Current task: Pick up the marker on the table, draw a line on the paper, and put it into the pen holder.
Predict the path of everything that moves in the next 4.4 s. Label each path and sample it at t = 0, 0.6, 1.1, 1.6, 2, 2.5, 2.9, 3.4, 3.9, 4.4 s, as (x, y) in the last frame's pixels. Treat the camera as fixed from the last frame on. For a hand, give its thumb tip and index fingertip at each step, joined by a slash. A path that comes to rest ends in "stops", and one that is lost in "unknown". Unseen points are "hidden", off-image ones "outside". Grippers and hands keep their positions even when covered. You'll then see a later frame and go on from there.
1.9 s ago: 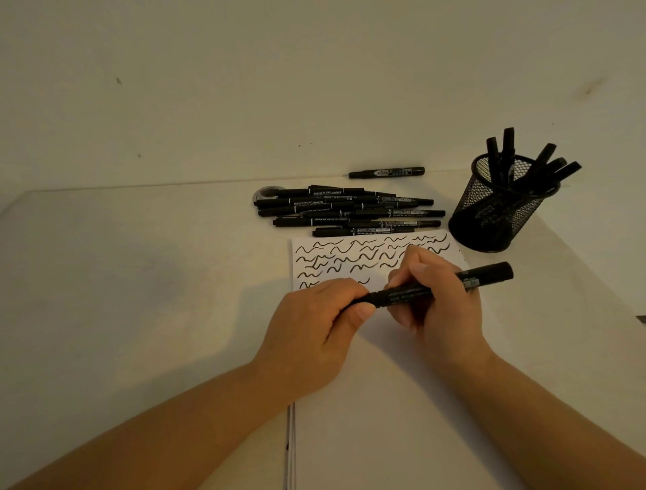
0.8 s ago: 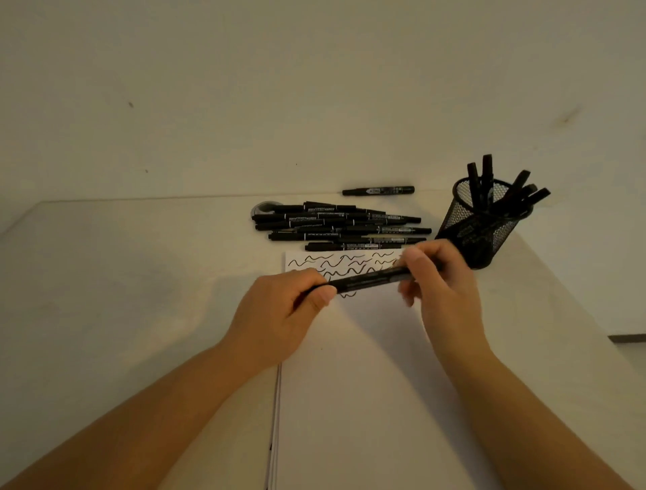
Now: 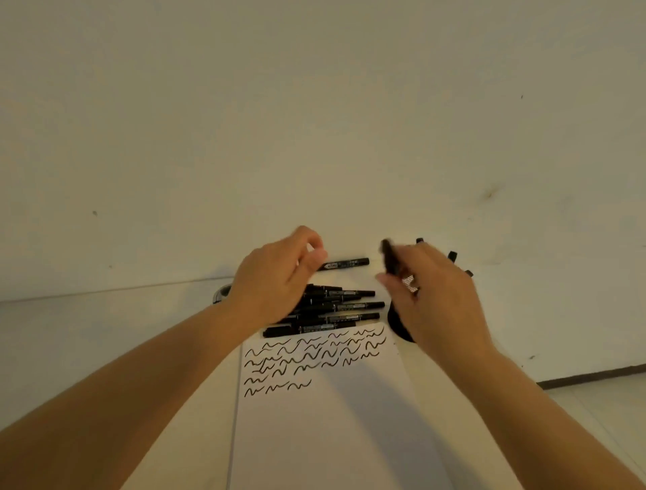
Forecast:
thick black marker: (392, 261) (426, 257) (421, 274) hidden hidden hidden hidden hidden hidden hidden
thick black marker with white label: (339, 265) (339, 264) (334, 265) (351, 295) (345, 375) (350, 413) (348, 435) (341, 413) (351, 427) (381, 350)
left hand: (328, 245)/(322, 245) (325, 263)/(323, 250) (317, 262)/(313, 259) (319, 305)/(327, 304) (305, 392)/(297, 382) (304, 426)/(301, 463) (306, 456)/outside (300, 425)/(296, 450) (310, 431)/outside (284, 398)/(275, 445)
right hand: (378, 271)/(382, 249) (421, 245)/(426, 220) (414, 268)/(411, 261) (344, 307)/(342, 306) (325, 353)/(317, 378) (333, 389)/(327, 424) (325, 414)/(326, 448) (326, 383)/(320, 414) (327, 405)/(327, 437) (347, 347)/(343, 343)

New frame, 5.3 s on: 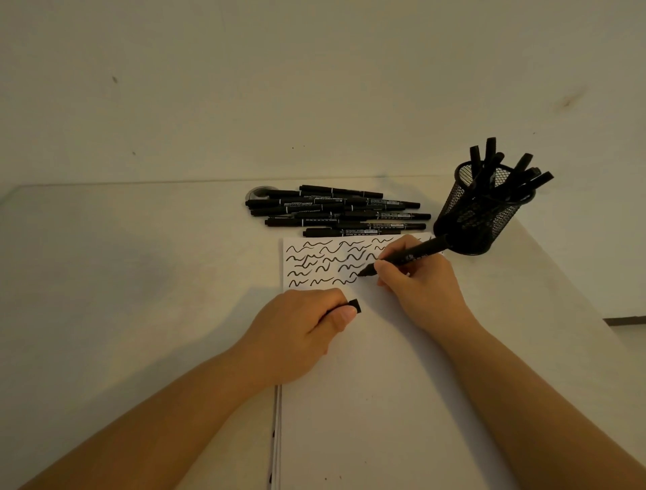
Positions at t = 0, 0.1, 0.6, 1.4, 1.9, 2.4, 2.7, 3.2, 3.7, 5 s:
thick black marker with white label: (409, 256) (411, 256) (419, 257) (397, 290) (407, 291) (423, 301) (418, 288) (381, 275) (539, 137) hidden
left hand: (351, 305)/(337, 327) (350, 305)/(338, 327) (340, 294)/(346, 312) (355, 299)/(358, 302) (362, 288)/(352, 305) (368, 312)/(360, 350) (366, 290)/(358, 341) (370, 262)/(341, 301) (358, 198)/(353, 205) (337, 223)/(325, 217)
right hand: (374, 259)/(377, 259) (378, 258)/(379, 259) (403, 248)/(391, 258) (385, 267)/(380, 294) (389, 270)/(382, 297) (400, 284)/(394, 311) (392, 267)/(388, 292) (388, 290)/(382, 267) (532, 133)/(533, 123) (490, 176)/(493, 153)

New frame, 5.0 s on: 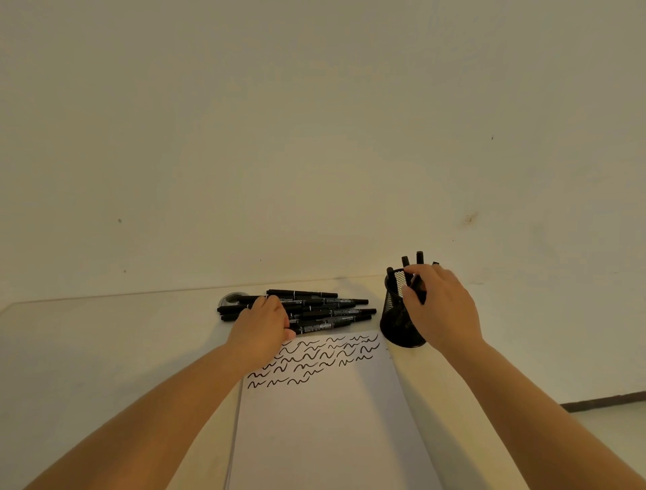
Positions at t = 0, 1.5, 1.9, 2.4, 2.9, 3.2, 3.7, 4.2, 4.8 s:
slim black twin-tip marker: (313, 327) (380, 342) (367, 340) (359, 345) (366, 343) (374, 342) (354, 357) (338, 369) (331, 382)
left hand: (296, 324)/(287, 318) (307, 409)/(304, 428) (303, 408)/(303, 429) (299, 409)/(295, 429) (299, 410)/(298, 426) (293, 400)/(294, 416) (293, 400)/(295, 415) (293, 401)/(294, 417) (289, 408)/(290, 422)
right hand: (407, 284)/(408, 266) (361, 333)/(352, 346) (340, 338)/(335, 348) (332, 348)/(329, 355) (339, 344)/(335, 350) (354, 335)/(349, 345) (343, 347)/(329, 365) (333, 357)/(324, 370) (305, 395)/(306, 394)

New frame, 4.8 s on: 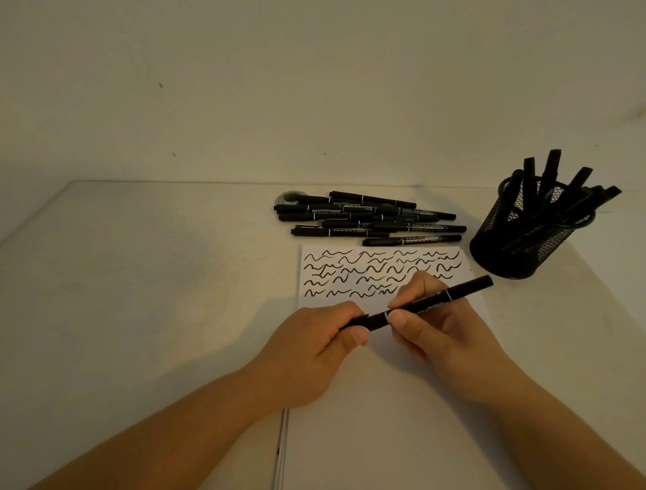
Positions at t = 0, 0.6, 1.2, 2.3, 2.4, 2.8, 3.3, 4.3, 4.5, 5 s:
slim black twin-tip marker: (418, 305) (393, 281) (519, 203) (569, 191) hidden hidden hidden hidden hidden hidden
slim black twin-tip marker: (412, 240) (412, 240) (412, 240) (416, 244) (416, 244) (438, 200) (472, 258) (464, 275) (471, 277) (504, 271)
left hand: (365, 326)/(361, 338) (367, 306)/(361, 324) (436, 271)/(419, 262) (385, 228)/(380, 224) (384, 226)/(379, 223) (379, 208)/(389, 218) (417, 291)/(424, 324) (399, 322)/(393, 337) (399, 322)/(393, 341) (396, 314)/(390, 333)
right hand: (389, 316)/(388, 314) (420, 265)/(445, 251) (495, 218)/(508, 194) (555, 186)/(565, 167) (568, 187)/(582, 162) (453, 248)/(440, 255) (434, 258)/(413, 280) (425, 271)/(431, 278) (435, 272)/(442, 282) (465, 259)/(463, 264)

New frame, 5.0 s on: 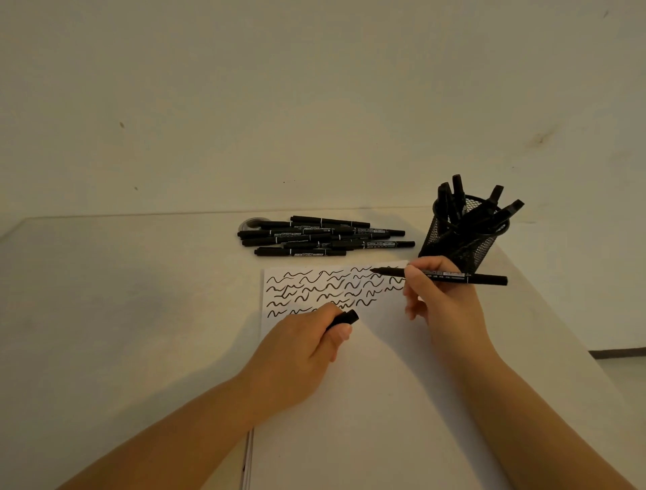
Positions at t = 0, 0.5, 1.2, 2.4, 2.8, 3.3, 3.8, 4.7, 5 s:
slim black twin-tip marker: (440, 277) (417, 289) (387, 305) (361, 275) (496, 172) (476, 198) hidden hidden hidden
slim black twin-tip marker: (300, 252) (300, 252) (300, 252) (300, 252) (300, 252) (305, 252) (375, 209) (494, 286) (467, 265)
left hand: (349, 324)/(345, 341) (350, 324)/(346, 339) (348, 332)/(336, 344) (347, 291)/(343, 283) (282, 244)/(291, 236) (284, 245)/(285, 241) (336, 240)/(348, 240) (373, 321)/(365, 367) (370, 319)/(367, 352)
right hand: (407, 268)/(406, 273) (395, 277)/(393, 294) (358, 314)/(360, 317) (376, 283)/(369, 272) (494, 164)/(549, 94) (477, 189)/(485, 174) (432, 222)/(429, 215) (447, 272)/(447, 294) (427, 253)/(417, 262)

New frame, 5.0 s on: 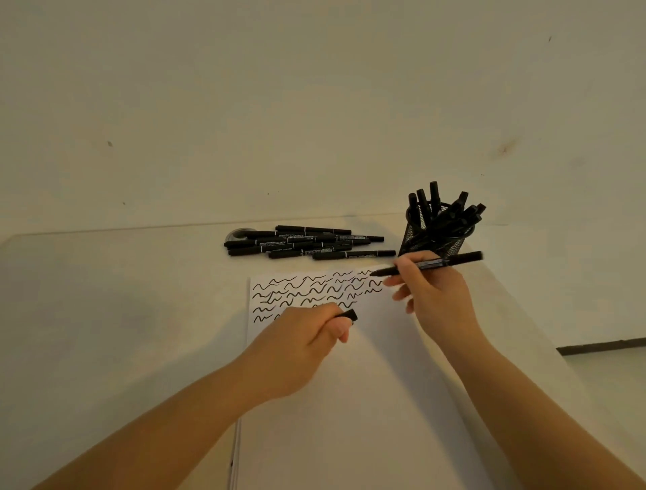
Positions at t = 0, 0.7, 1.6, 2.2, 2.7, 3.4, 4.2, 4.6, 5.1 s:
slim black twin-tip marker: (427, 265) (406, 281) (402, 282) (366, 294) (365, 298) (360, 292) (461, 166) (455, 174) (459, 178)
left hand: (347, 318)/(345, 349) (352, 332)/(347, 353) (345, 326)/(345, 336) (348, 332)/(344, 346) (340, 332)/(337, 347) (330, 310)/(329, 316) (347, 220)/(346, 212) (333, 250)/(333, 238) (336, 253)/(331, 243)
right hand: (399, 256)/(390, 265) (388, 283)/(385, 285) (398, 276)/(395, 289) (357, 309)/(365, 321) (355, 312)/(357, 318) (353, 295)/(354, 316) (431, 175)/(448, 142) (437, 174)/(446, 131) (440, 186)/(443, 141)

